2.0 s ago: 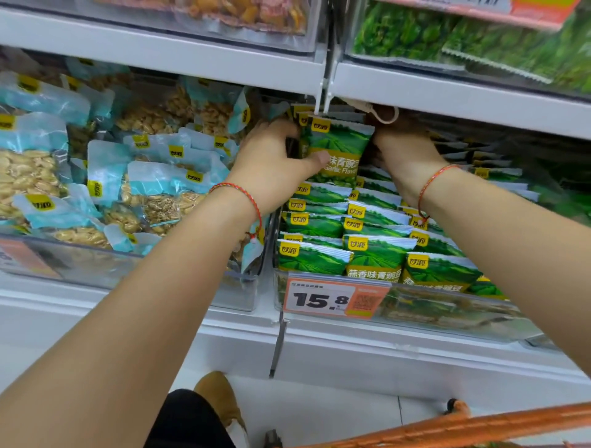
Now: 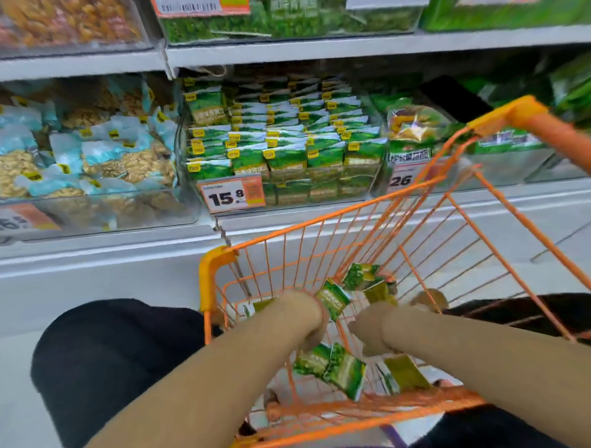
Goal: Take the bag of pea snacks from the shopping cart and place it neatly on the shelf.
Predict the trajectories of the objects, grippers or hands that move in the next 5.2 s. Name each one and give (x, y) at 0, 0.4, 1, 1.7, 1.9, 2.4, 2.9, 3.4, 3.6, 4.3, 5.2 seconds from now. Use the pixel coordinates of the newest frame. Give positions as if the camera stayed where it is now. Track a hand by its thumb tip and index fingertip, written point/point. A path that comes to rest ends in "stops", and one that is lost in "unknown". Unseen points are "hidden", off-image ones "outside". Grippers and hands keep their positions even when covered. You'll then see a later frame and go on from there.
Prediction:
green pea snack bag: (332, 298) (332, 298) (334, 294) (348, 289) (341, 304) (343, 314) (339, 324) (336, 229) (339, 208) (251, 146) (221, 133)
bunch of green pea snack bags: (334, 368) (336, 374) (374, 290) (372, 298) (371, 294) (389, 305) (383, 289) (381, 234) (388, 210) (266, 131) (213, 100)
right hand: (359, 346)/(359, 336) (347, 369)/(337, 345) (374, 291)/(374, 277) (354, 260)/(347, 279) (351, 284)/(357, 281) (379, 290)/(388, 280) (377, 285)/(382, 274) (371, 223)/(387, 202) (373, 182)/(368, 187) (232, 139)/(245, 128) (221, 99)/(230, 117)

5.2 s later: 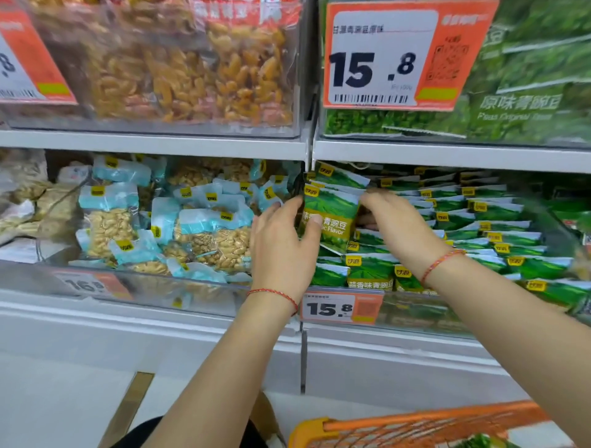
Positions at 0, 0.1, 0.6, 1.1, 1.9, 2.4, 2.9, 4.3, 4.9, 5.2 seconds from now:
green pea snack bag: (329, 217) (328, 220) (324, 228) (325, 225) (315, 218) stops
bunch of green pea snack bags: (342, 191) (341, 191) (324, 199) (334, 196) hidden hidden hidden hidden hidden hidden
left hand: (321, 209)/(307, 197) (324, 216)/(309, 197) (320, 233)/(304, 171) (323, 236)/(309, 177) unknown
right hand: (350, 190)/(350, 207) (351, 201)/(351, 212) (341, 190)/(343, 197) (374, 200)/(368, 195) unknown

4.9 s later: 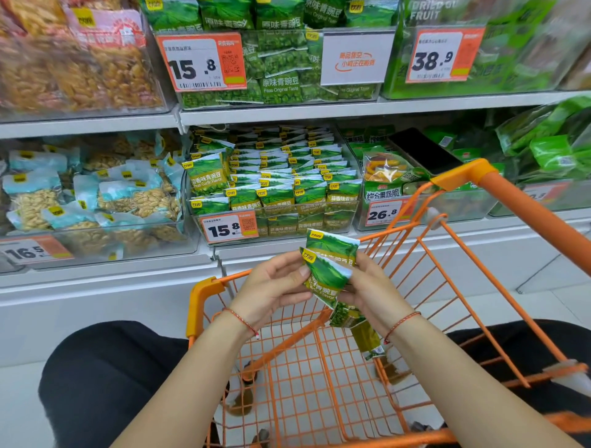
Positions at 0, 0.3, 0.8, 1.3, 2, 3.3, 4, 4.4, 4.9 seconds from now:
pair of green pea snack bags: (326, 277) (301, 261) (318, 263) (320, 268) (308, 248) (245, 143) stops
green pea snack bag: (332, 249) (342, 259) (345, 260) (335, 251) (322, 233) hidden hidden hidden hidden
green pea snack bag: (344, 316) (344, 316) (344, 316) (344, 316) (344, 316) (344, 316) (344, 316) (344, 316) (355, 305)
green pea snack bag: (368, 339) (368, 339) (368, 339) (368, 339) (368, 339) (368, 339) (368, 339) (368, 339) (359, 329)
left hand: (307, 270)/(313, 254) (279, 251)/(284, 247) (306, 262)/(302, 252) (307, 261)/(295, 248) (296, 238)/(306, 256) (234, 166)/(234, 160) (222, 182)/(231, 177) (335, 340)/(333, 334) (338, 308)/(348, 287)
right hand: (324, 261)/(322, 250) (337, 257)/(362, 229) (318, 269)/(330, 251) (315, 275)/(328, 255) (296, 259)/(311, 221) (231, 136)/(253, 127) (266, 155)/(269, 144) (363, 290)/(370, 288) (355, 323)/(367, 330)

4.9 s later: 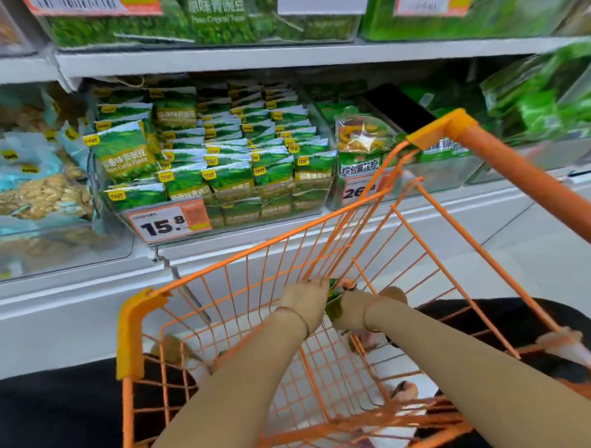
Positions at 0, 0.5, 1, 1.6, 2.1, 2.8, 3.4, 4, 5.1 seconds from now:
green pea snack bag: (331, 290) (318, 296) (301, 304) (247, 214) (284, 247) (284, 293) (288, 302) (270, 295) (282, 298)
green pea snack bag: (335, 310) (334, 316) (319, 296) (299, 218) (318, 248) (305, 272) (304, 283) (299, 290) (292, 289)
left hand: (315, 300)/(323, 275) (313, 303)/(320, 282) (296, 299)/(289, 289) (243, 238)/(227, 225) (287, 273)/(284, 269) (310, 282)/(316, 266) (272, 270)/(297, 267) (256, 256)/(264, 242) (311, 301)/(310, 286)
right hand: (335, 317)/(349, 325) (344, 313)/(345, 316) (341, 293)/(339, 298) (315, 220)/(324, 201) (327, 227)/(324, 213) (291, 251)/(293, 237) (285, 262)/(287, 249) (279, 269)/(281, 260) (271, 261)/(274, 252)

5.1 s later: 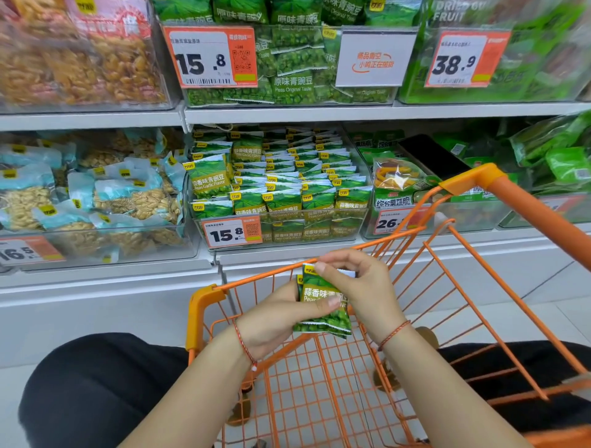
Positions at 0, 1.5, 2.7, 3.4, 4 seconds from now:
green pea snack bag: (317, 303) (267, 194) (223, 165) (252, 164) (243, 171)
green pea snack bag: (326, 297) (274, 187) (245, 151) (239, 144) (239, 144)
left hand: (344, 301)/(343, 291) (280, 177)/(257, 170) (219, 165)/(206, 155) (213, 173)/(204, 145) (219, 162)/(209, 136)
right hand: (313, 265)/(317, 258) (253, 204)/(271, 200) (257, 137)/(259, 145) (252, 158)/(264, 145) (247, 159)/(253, 136)

